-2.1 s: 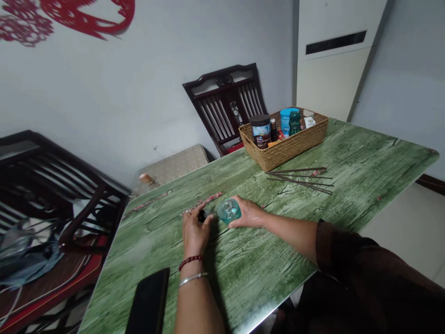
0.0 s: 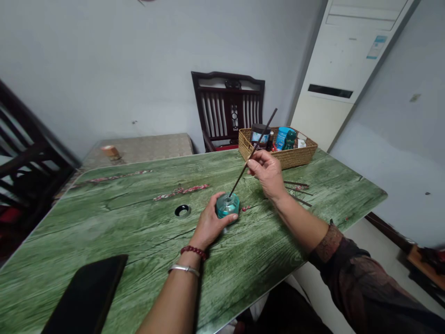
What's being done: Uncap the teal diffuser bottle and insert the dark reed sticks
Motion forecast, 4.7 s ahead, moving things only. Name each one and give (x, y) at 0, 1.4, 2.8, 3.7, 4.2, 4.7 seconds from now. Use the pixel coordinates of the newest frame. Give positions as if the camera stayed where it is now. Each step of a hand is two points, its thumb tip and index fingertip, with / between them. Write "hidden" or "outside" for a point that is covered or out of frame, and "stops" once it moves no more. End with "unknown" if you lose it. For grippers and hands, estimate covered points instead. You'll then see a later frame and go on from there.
dark reed stick: (252, 154) (224, 170) stops
dark reed stick: hidden (276, 187) (237, 171) (218, 187) stops
dark reed stick: hidden hidden (286, 194) (278, 190) (272, 177) (230, 159)
right hand: (246, 159)/(250, 163) (287, 188)/(286, 189) (238, 188)/(238, 187) (282, 195)/(281, 195) (274, 184)/(273, 182) (225, 163)/(230, 160)

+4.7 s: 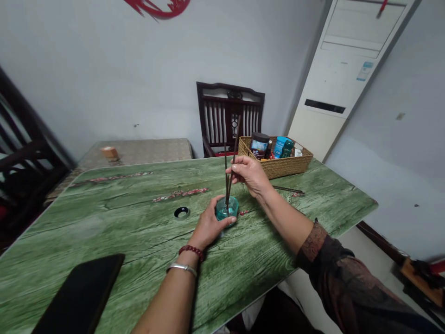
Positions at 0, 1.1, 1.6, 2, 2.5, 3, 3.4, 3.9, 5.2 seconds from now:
dark reed stick: (233, 162) (229, 173) stops
dark reed stick: hidden (275, 193) (269, 201) (278, 161) (237, 167) (246, 180) stops
dark reed stick: hidden hidden (284, 189) (284, 189) (284, 189) (284, 189) (275, 188) (271, 197) (249, 169)
right hand: (228, 166)/(233, 163) (283, 193)/(281, 192) (278, 201)/(276, 203) (267, 172)/(268, 171) (232, 175)/(236, 176) (258, 193)/(254, 192) (283, 191)/(278, 189) (281, 196)/(278, 196) (240, 180)/(243, 176)

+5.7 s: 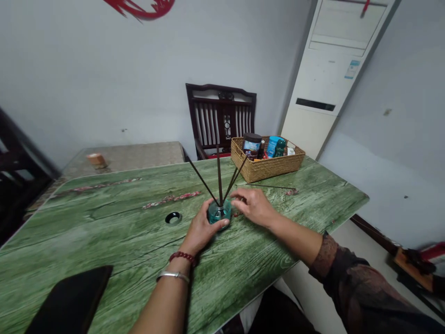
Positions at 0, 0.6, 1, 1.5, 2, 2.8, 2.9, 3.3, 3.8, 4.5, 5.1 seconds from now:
teal glass diffuser bottle: (220, 212) (220, 214) (220, 213) (221, 213) (220, 213) (217, 216) (217, 216) (204, 192) (204, 181) stops
dark reed stick: (271, 186) (268, 188) (261, 193) (256, 173) (237, 167) hidden hidden hidden hidden hidden hidden
left hand: (228, 219)/(217, 201) (227, 219)/(216, 201) (228, 219)/(217, 201) (227, 220)/(217, 200) (227, 220)/(218, 201) (225, 220)/(214, 205) (224, 218)/(213, 203) (211, 191)/(200, 181) (200, 182)/(183, 174) (198, 207)/(187, 187) (205, 182)/(184, 171)
right hand: (233, 201)/(230, 199) (275, 189)/(273, 190) (271, 193)/(267, 193) (250, 178)/(253, 175) (232, 179)/(235, 177) (234, 209)/(234, 212) (234, 210)/(233, 212) (233, 209)/(232, 211) (235, 210)/(235, 207) (236, 191)/(232, 173) (233, 191)/(229, 185)

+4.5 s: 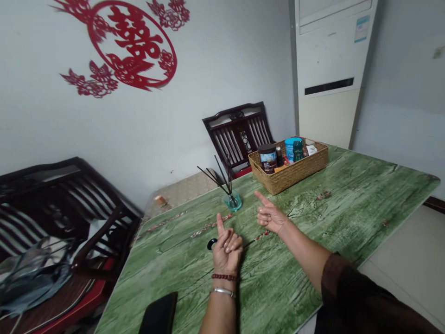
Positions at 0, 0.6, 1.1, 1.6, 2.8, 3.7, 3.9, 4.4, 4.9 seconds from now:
teal glass diffuser bottle: (233, 202) (233, 202) (236, 208) (247, 236) (251, 236) stops
silver ring cap: (212, 244) (212, 244) (212, 244) (212, 244) (216, 228) (247, 225) stops
left hand: (229, 231)/(217, 214) (232, 204)/(214, 197) (243, 207)/(230, 199) (261, 241)/(247, 222) (221, 226)/(221, 221) (252, 231)/(244, 221) (249, 229)/(246, 221) (250, 228)/(241, 212) (250, 229)/(240, 214)
right hand: (258, 210)/(252, 191) (257, 208)/(254, 201) (249, 210)/(251, 198) (235, 222)/(232, 217) (298, 204)/(299, 202) (286, 206)/(286, 198) (262, 240)/(257, 215) (250, 248)/(247, 221) (250, 248)/(248, 221)

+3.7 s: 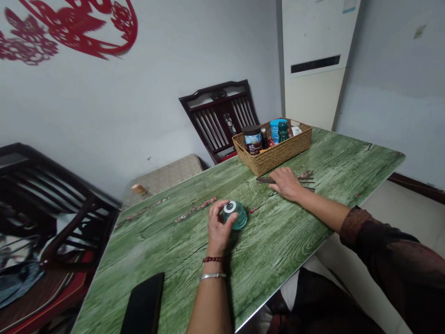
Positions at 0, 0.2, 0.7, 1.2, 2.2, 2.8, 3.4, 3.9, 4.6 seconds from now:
teal glass diffuser bottle: (236, 216) (236, 216) (235, 214) (235, 214) (236, 215) (237, 213) (222, 221) stops
silver ring cap: (230, 207) (229, 207) (231, 206) (231, 206) (232, 209) (232, 207) (216, 210) stops
left hand: (236, 212)/(228, 203) (233, 210)/(230, 203) (233, 209)/(224, 195) (233, 210)/(223, 197) (241, 211)/(225, 197) (244, 216)/(231, 200) (225, 220)/(211, 208) (189, 239)/(189, 252) (205, 233)/(198, 248)
right hand: (270, 187)/(270, 180) (246, 219)/(241, 197) (235, 228)/(232, 203) (234, 228)/(232, 203) (238, 228)/(234, 206) (237, 226)/(233, 204) (235, 225)/(233, 213) (253, 176)/(267, 186) (245, 212)/(261, 217)

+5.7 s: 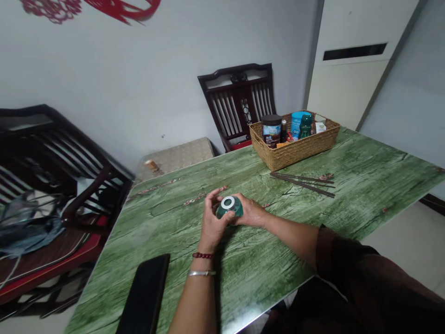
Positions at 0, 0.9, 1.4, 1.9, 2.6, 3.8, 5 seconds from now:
teal glass diffuser bottle: (230, 209) (230, 209) (229, 209) (231, 207) (235, 206) (239, 203) (239, 202)
silver ring cap: (227, 202) (227, 202) (226, 202) (202, 207) hidden (203, 217) (203, 217)
left hand: (234, 211)/(220, 190) (209, 204)/(213, 189) (236, 208)/(221, 192) (210, 210)/(203, 199) (229, 208)/(215, 192) (249, 206)/(235, 191) (250, 207)/(237, 191)
right hand: (227, 225)/(228, 200) (228, 225)/(229, 199) (228, 225)/(228, 200) (228, 224)/(229, 198) (237, 213)/(234, 188) (296, 186)/(295, 186) (230, 166)/(235, 162)

